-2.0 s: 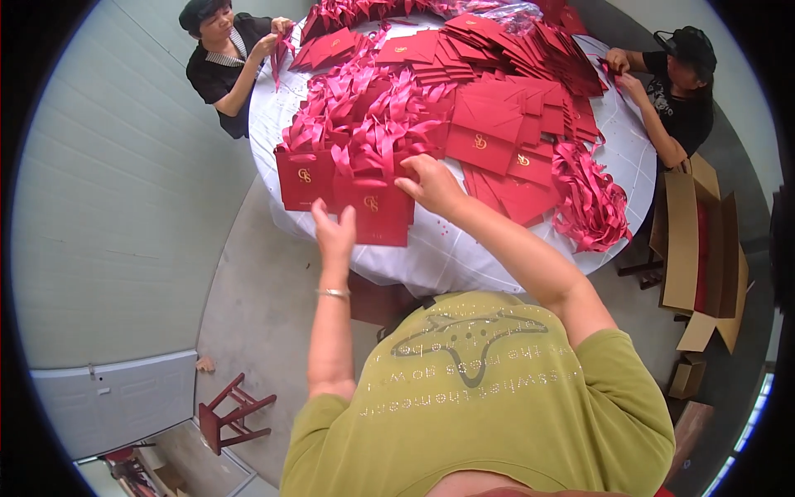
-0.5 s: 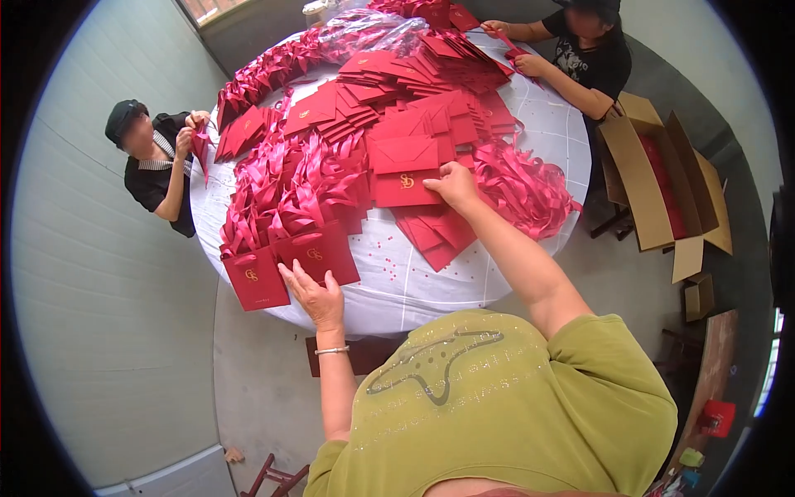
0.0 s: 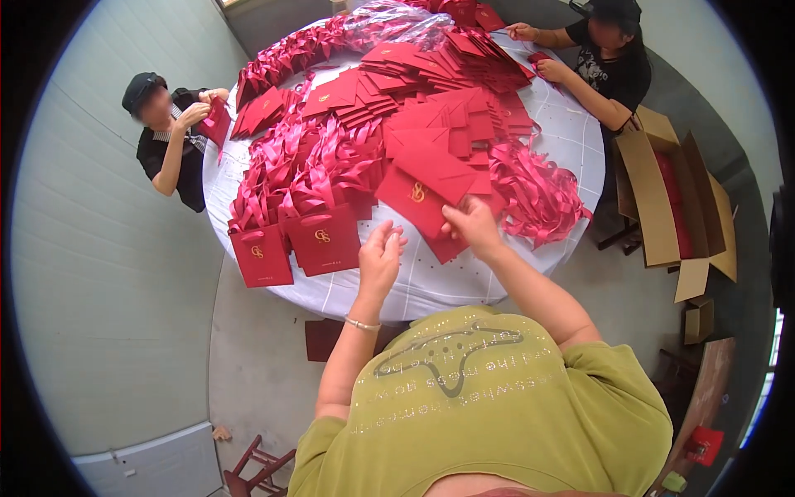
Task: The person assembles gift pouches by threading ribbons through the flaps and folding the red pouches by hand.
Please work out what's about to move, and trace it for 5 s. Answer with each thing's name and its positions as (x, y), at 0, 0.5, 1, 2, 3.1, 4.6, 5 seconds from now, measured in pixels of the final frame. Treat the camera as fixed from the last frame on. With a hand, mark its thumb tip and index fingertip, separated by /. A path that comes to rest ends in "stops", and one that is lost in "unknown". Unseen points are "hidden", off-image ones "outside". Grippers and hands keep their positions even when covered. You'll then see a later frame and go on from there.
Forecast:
red gift bag with gold logo: (425, 186) (417, 226) (399, 285) (414, 293) (409, 285) stops
pink satin ribbon: hidden hidden hidden (410, 249) (427, 232) (480, 266) (481, 266)
left hand: (394, 234)/(392, 223) (381, 235)/(379, 239) (375, 261)/(377, 255) (407, 256)/(406, 261) (400, 257)/(400, 255) (401, 255)/(407, 256) (404, 254)/(410, 256)
right hand: (444, 207)/(445, 208) (421, 264)/(419, 263) (506, 204)/(518, 202) (416, 274)/(418, 269) (420, 201)/(419, 204) (421, 260)/(423, 254) (417, 258)/(420, 254)

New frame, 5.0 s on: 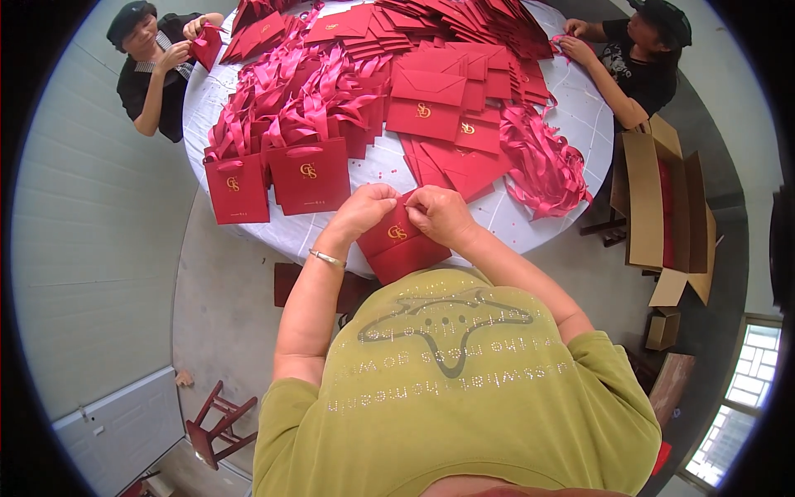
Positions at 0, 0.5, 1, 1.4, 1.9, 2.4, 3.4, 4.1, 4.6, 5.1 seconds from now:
red gift bag with gold logo: (401, 237) (406, 238) (414, 242) (419, 245) (413, 242) (416, 241) (405, 237) stops
pink satin ribbon: (478, 227) (462, 217) (446, 208) (440, 221) (416, 203) (430, 207) (430, 188) (400, 195) (394, 191) (389, 191)
left hand: (395, 202)/(401, 205) (399, 200)/(402, 197) (413, 209)/(408, 201) (422, 216)/(413, 208) (412, 209)/(405, 206) (416, 210)/(418, 201) (400, 199)/(399, 197) (387, 204)/(391, 194) (370, 216)/(380, 212) (373, 211)/(378, 213)
right hand: (410, 208)/(414, 205) (413, 200)/(414, 195) (413, 196)/(410, 189) (418, 212)/(413, 205) (404, 153)/(408, 143) (431, 220)/(423, 188) (488, 179)/(476, 160) (408, 201)/(404, 197) (412, 200)/(408, 196) (397, 213)/(397, 207)

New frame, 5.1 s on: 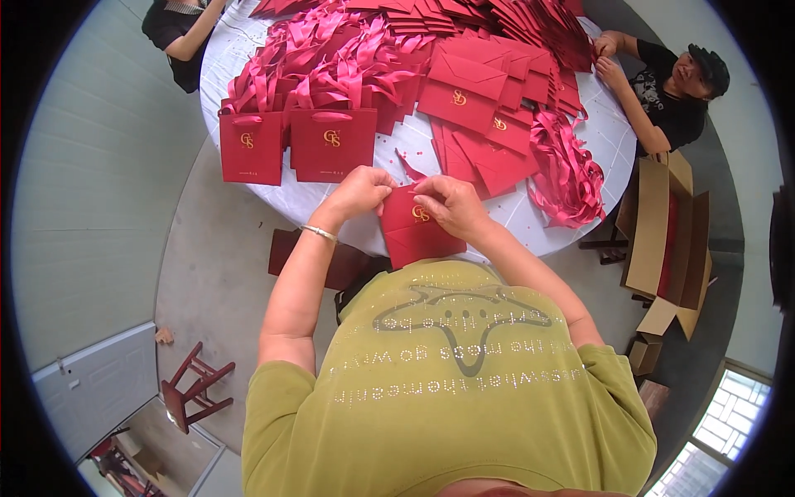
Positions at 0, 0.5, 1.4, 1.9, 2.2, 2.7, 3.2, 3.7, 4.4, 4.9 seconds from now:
pink satin ribbon: (414, 173) (414, 173) (413, 173) (413, 173) (429, 180) (433, 182) (431, 186) (425, 213) (426, 228) (411, 199)
left hand: (390, 190)/(395, 193) (386, 192)/(396, 191) (391, 193)/(391, 196) (391, 193)/(394, 196) (392, 193)/(393, 196) (386, 192)/(389, 195) (388, 193)/(389, 198) (394, 207)/(391, 195) stops
right hand: (419, 197)/(418, 190) (411, 202)/(412, 198) (411, 203)/(411, 198) (404, 202)/(409, 199) (402, 199)/(408, 199) (396, 200)/(401, 198) (391, 198)/(401, 193) (410, 185)/(405, 181) (392, 201)/(386, 192) (405, 145)/(417, 143)

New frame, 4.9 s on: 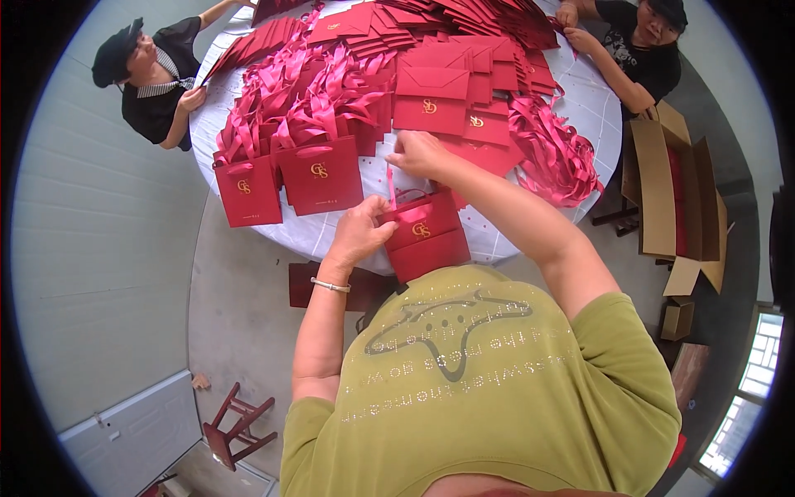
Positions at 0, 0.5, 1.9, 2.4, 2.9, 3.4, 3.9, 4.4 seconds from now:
left hand: (392, 224)/(384, 214) (396, 225)/(391, 213) (396, 223)/(396, 205) (399, 221)/(400, 204) (398, 220)/(402, 201) (398, 218)/(399, 201) (407, 209)/(401, 202) (408, 211)/(402, 203)
right hand: (391, 162)/(402, 157) (395, 179)/(398, 171) (370, 166)/(386, 166) (378, 152)/(386, 154) (389, 151)/(396, 149) (420, 206)/(418, 196) (425, 187)/(434, 184) (424, 178)/(435, 179)

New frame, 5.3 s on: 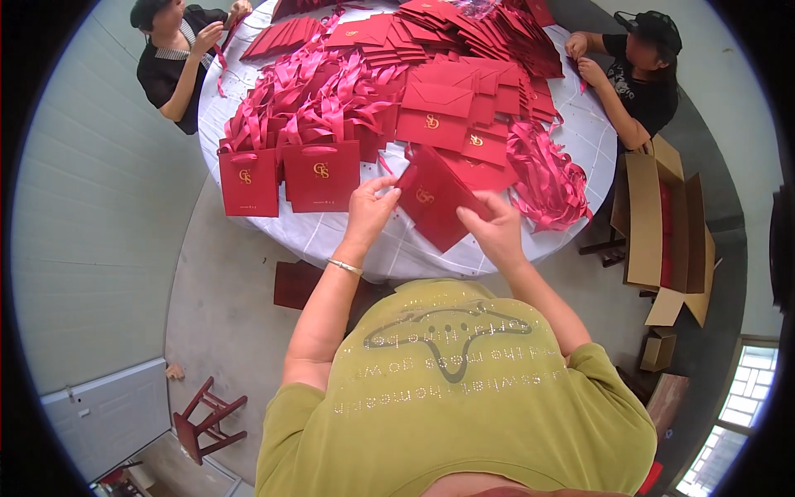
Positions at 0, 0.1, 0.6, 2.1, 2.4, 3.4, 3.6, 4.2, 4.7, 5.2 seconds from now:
red gift bag with gold logo: (437, 199) (441, 174) (415, 227) (421, 241) stops
pink satin ribbon: (388, 168) (408, 139) (410, 170) (421, 172) (423, 173) (425, 176) (425, 174) (422, 175) (416, 180) (416, 178)
pink satin ribbon: hidden hidden hidden (514, 242) (514, 243) (516, 240) (514, 239) (513, 233) (492, 226) (493, 227)
left hand: (398, 192)/(398, 183) (390, 172)/(401, 169) (381, 212)/(370, 198) (410, 203)/(412, 196) (415, 208)/(415, 204) (425, 206)/(428, 207) (425, 207)/(427, 207) (428, 210)/(431, 210) (436, 214)/(429, 209) (437, 212)/(430, 211)
right hand: (457, 214)/(462, 201) (456, 202)/(455, 188) (432, 252)/(436, 236) (433, 215)/(433, 210) (438, 215)/(437, 210) (438, 212)/(444, 211) (437, 212)/(442, 212) (437, 207)/(441, 199) (436, 209)/(431, 207) (436, 210)/(430, 201)

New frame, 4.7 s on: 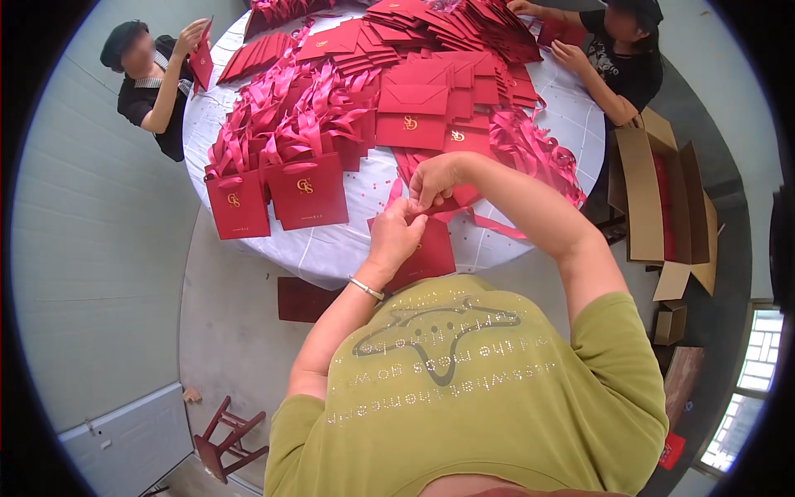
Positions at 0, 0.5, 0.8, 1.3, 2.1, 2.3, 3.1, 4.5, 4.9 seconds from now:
pink satin ribbon: (482, 221) (483, 223) (443, 227) (435, 222) (437, 227) (445, 235) (441, 205) (410, 187) (410, 185)
left hand: (424, 216)/(416, 211) (425, 214)/(417, 214) (430, 217)/(421, 218) (426, 214)/(422, 214) (427, 211)/(427, 209) (426, 210)/(425, 209) (406, 211)/(412, 204) (375, 222)/(380, 223) (376, 224)/(381, 224)
right hand: (423, 210)/(418, 209) (423, 211)/(417, 203) (414, 155)/(417, 149) (434, 183)/(442, 181) (442, 246)/(446, 244) (458, 261)/(456, 241) (460, 190)/(454, 180) (398, 230)/(399, 225) (391, 229)/(395, 226)

